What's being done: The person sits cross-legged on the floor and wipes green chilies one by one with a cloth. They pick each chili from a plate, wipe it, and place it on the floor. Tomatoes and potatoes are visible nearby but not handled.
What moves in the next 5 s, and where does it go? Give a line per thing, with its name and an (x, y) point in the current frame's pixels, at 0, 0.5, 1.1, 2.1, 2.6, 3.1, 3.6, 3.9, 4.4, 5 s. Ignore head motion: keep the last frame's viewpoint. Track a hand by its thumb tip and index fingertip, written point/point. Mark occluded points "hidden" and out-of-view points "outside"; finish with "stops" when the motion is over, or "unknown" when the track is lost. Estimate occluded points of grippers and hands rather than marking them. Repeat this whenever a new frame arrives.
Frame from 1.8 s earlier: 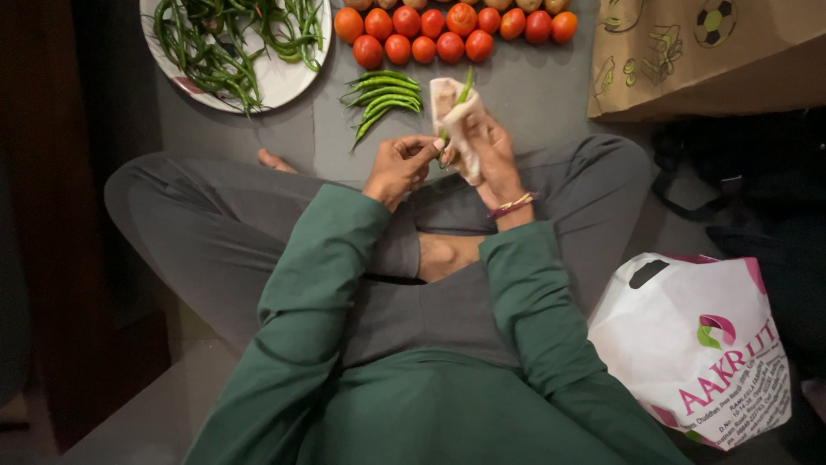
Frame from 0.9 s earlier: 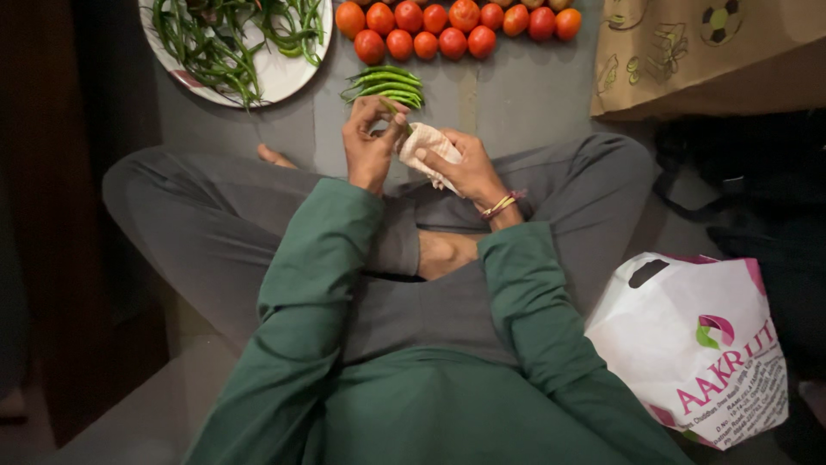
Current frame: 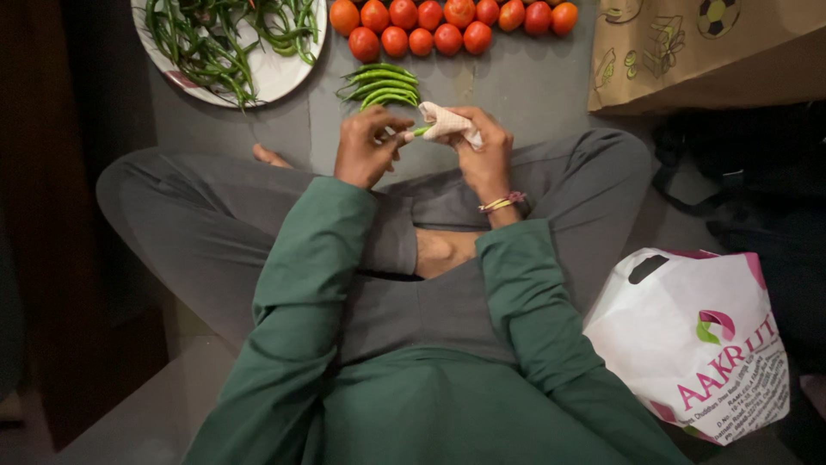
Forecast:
green chili: (423, 130) (422, 116) (438, 108) (450, 126) (423, 105) (453, 126) (444, 135) (453, 137) (436, 105) (418, 113)
pale pink cloth: (448, 124) (494, 101) (433, 132) (497, 106) (437, 128) (458, 123) (463, 120) (505, 102) (431, 133) (428, 146)
left hand: (411, 137)/(411, 125) (402, 126)/(398, 124) (421, 143)/(425, 143) (435, 143)/(438, 152) (414, 128)/(422, 129) (437, 142)/(438, 148) (436, 146)/(440, 151) (436, 153)/(435, 157) (422, 145)/(426, 142) (414, 117)/(410, 114)
right hand: (447, 131)/(451, 111) (489, 105)/(503, 94) (432, 129)/(428, 123) (514, 103)/(503, 98) (442, 126)/(434, 114) (453, 118)/(455, 106) (460, 113)/(461, 104) (507, 90)/(507, 80) (437, 123)/(426, 125) (414, 145)/(421, 143)

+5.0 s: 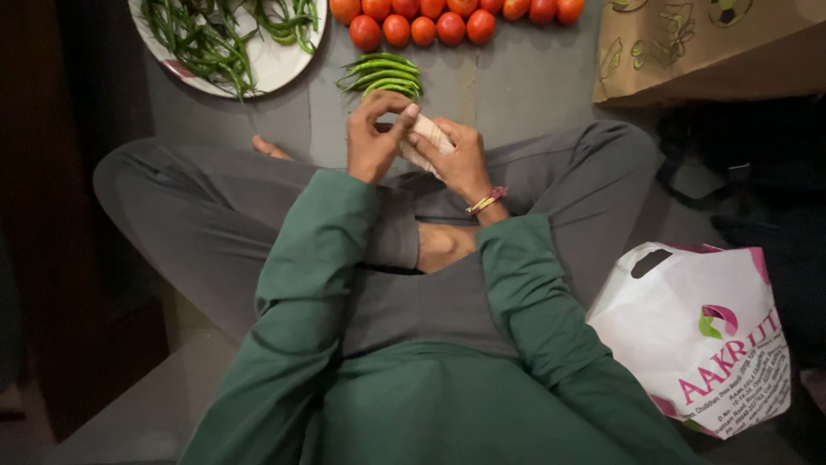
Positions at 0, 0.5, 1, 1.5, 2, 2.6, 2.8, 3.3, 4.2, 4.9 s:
green chili: (417, 106) (401, 113) (399, 110) (397, 108) (397, 98) (370, 83) (414, 92) (427, 151) (446, 125) (410, 90)
pale pink cloth: (427, 139) (425, 137) (427, 135) (427, 135) (437, 132) (449, 109) (434, 113) (448, 115) (488, 100) (491, 96)
left hand: (413, 109)/(408, 107) (392, 96)/(392, 98) (381, 89)/(383, 93) (370, 86)/(375, 88) (407, 108)/(411, 111) (370, 87)/(381, 84) (410, 114)/(419, 117) (432, 140)/(436, 148) (435, 145)/(432, 151) (408, 112)/(416, 121)
right hand: (413, 138)/(420, 136) (413, 131)/(415, 129) (418, 127)/(420, 128) (419, 126)/(420, 128) (430, 121)/(428, 123) (465, 104)/(450, 102) (448, 112)/(434, 105) (445, 109)/(444, 97) (489, 92)/(495, 81) (497, 87)/(565, 48)

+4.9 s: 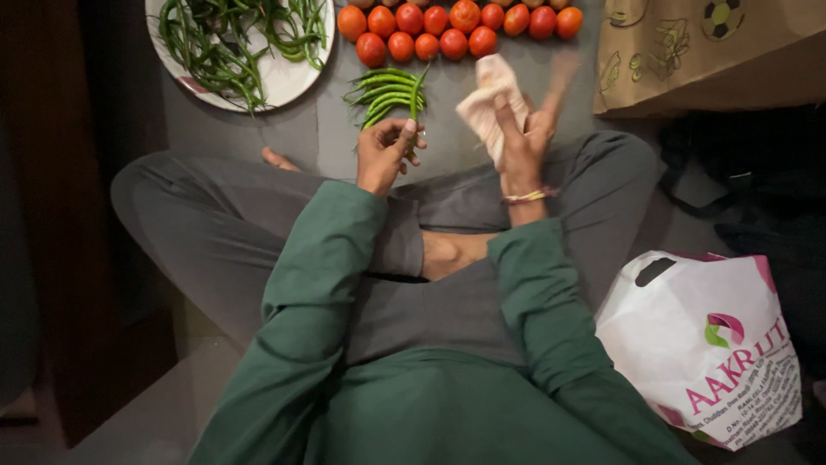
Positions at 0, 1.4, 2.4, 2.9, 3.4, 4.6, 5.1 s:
green chili: (414, 101) (414, 102) (433, 105) hidden hidden (445, 94) (447, 123)
pale pink cloth: (492, 106) (478, 117) (431, 132) (432, 143) (427, 147) (440, 125) (451, 123)
left hand: (412, 122)/(419, 130) (412, 122)/(418, 130) (422, 150)/(427, 149) (413, 116)/(411, 113) (408, 114)/(402, 107) (423, 135)/(416, 121) (433, 146)/(426, 133)
right hand: (498, 98)/(564, 60) (478, 122)/(546, 65) (431, 129)/(427, 126) (422, 141)/(424, 137) (421, 145)/(419, 140) (435, 129)/(433, 123) (446, 122)/(448, 110)

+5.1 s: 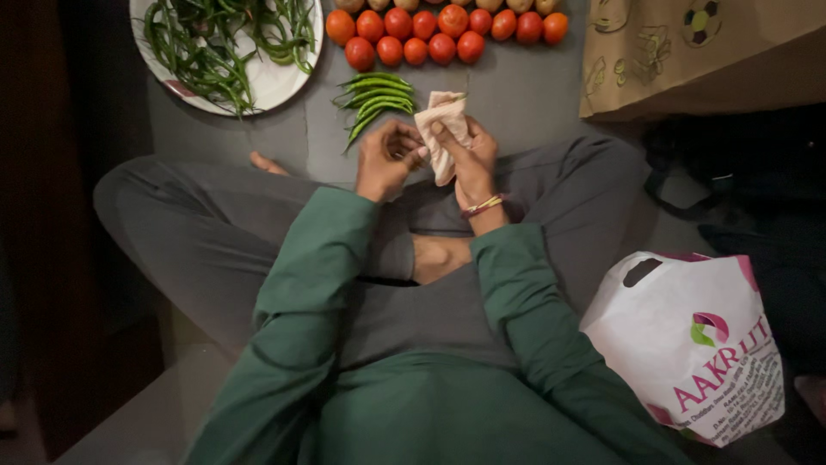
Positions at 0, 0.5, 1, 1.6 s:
green chili: (439, 129) (437, 149) (439, 135) (434, 102)
pale pink cloth: (443, 129) (461, 123) (503, 105) (429, 137)
left hand: (425, 151)/(418, 139) (428, 160)/(433, 150) (420, 158)/(423, 151) (413, 138)/(418, 144)
right hand: (437, 128)/(439, 116) (454, 119)/(460, 107) (500, 103)/(504, 94) (422, 137)/(418, 135)

